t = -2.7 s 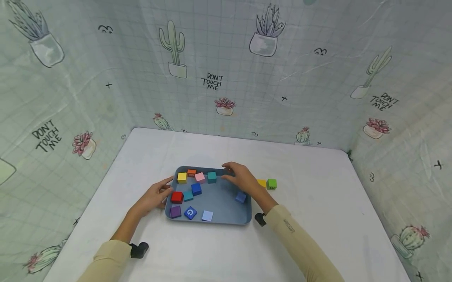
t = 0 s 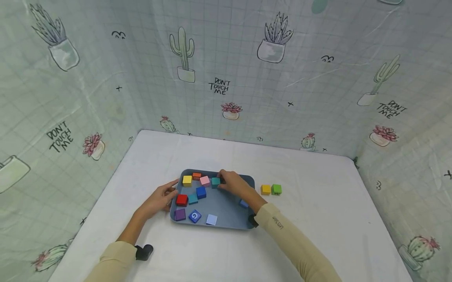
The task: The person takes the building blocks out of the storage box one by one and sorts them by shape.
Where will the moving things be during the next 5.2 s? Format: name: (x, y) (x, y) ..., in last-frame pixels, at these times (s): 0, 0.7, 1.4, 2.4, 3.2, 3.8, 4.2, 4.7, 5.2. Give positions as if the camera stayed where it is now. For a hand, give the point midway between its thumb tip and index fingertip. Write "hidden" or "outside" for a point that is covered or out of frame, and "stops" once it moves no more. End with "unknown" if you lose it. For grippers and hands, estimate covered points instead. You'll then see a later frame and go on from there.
teal cube: (215, 183) (220, 180) (233, 180) (248, 182) (263, 182) (275, 181) (283, 179) (290, 183) (290, 189)
right hand: (216, 183) (221, 180) (233, 181) (249, 184) (264, 184) (277, 183) (284, 181) (291, 184) (292, 189)

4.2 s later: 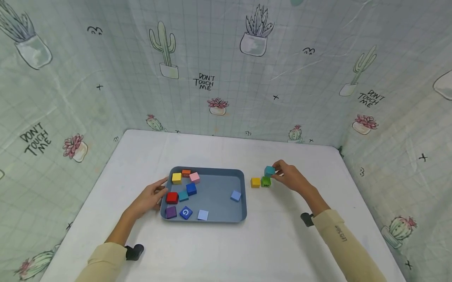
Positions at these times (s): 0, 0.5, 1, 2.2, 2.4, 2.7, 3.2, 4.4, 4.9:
teal cube: (270, 171) (277, 174) (277, 181) stops
right hand: (272, 173) (279, 176) (280, 181) (276, 176) (270, 173) (260, 172) (251, 174) (208, 181) (197, 180)

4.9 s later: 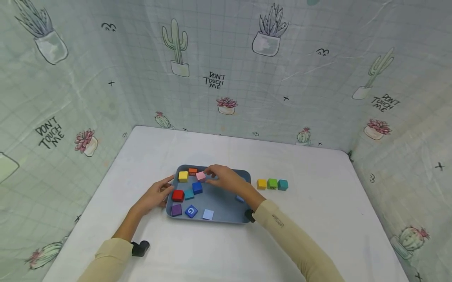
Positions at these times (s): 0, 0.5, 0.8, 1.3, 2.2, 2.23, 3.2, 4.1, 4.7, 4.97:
dark blue cube: (197, 188) (197, 188) (197, 188) (197, 188) (217, 177) (218, 178) (233, 180) (242, 178) (248, 178) (251, 177)
right hand: (204, 179) (198, 184) (196, 186) (196, 189) (217, 178) (218, 178) (235, 180) (244, 179) (249, 180) (252, 179)

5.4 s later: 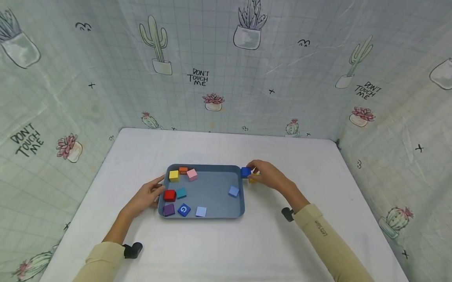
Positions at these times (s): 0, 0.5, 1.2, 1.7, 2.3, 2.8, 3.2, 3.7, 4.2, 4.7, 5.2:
dark blue cube: (246, 172) (246, 172) (251, 170) (253, 167) (260, 164) (266, 165) (272, 164) (281, 164) (282, 168) (285, 173) (282, 176)
right hand: (246, 173) (248, 173) (252, 172) (254, 169) (260, 167) (268, 167) (274, 167) (283, 167) (284, 169) (287, 175) (284, 177)

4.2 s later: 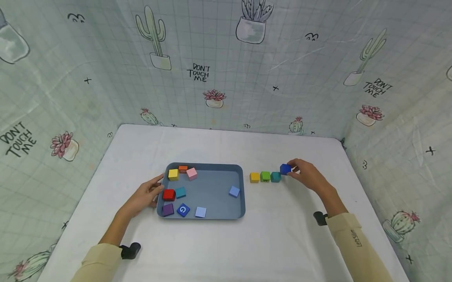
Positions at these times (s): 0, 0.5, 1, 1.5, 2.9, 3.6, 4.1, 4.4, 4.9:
right hand: (287, 170) (290, 175) (287, 178) (287, 177) (257, 175) (238, 173) (224, 173) (221, 171) (215, 169)

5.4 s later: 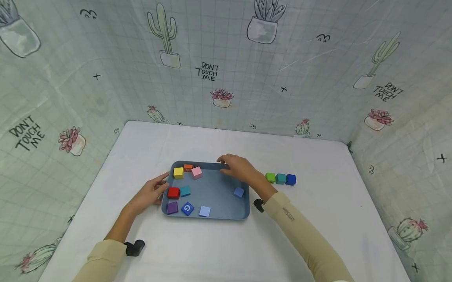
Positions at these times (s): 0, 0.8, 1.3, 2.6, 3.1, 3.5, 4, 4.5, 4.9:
pink cube: (197, 172) (197, 172) (197, 172) (197, 175) (201, 174) (208, 172) (223, 169) (236, 172) (248, 169)
right hand: (218, 168) (206, 170) (200, 173) (196, 175) (200, 174) (208, 173) (224, 170) (237, 172) (248, 170)

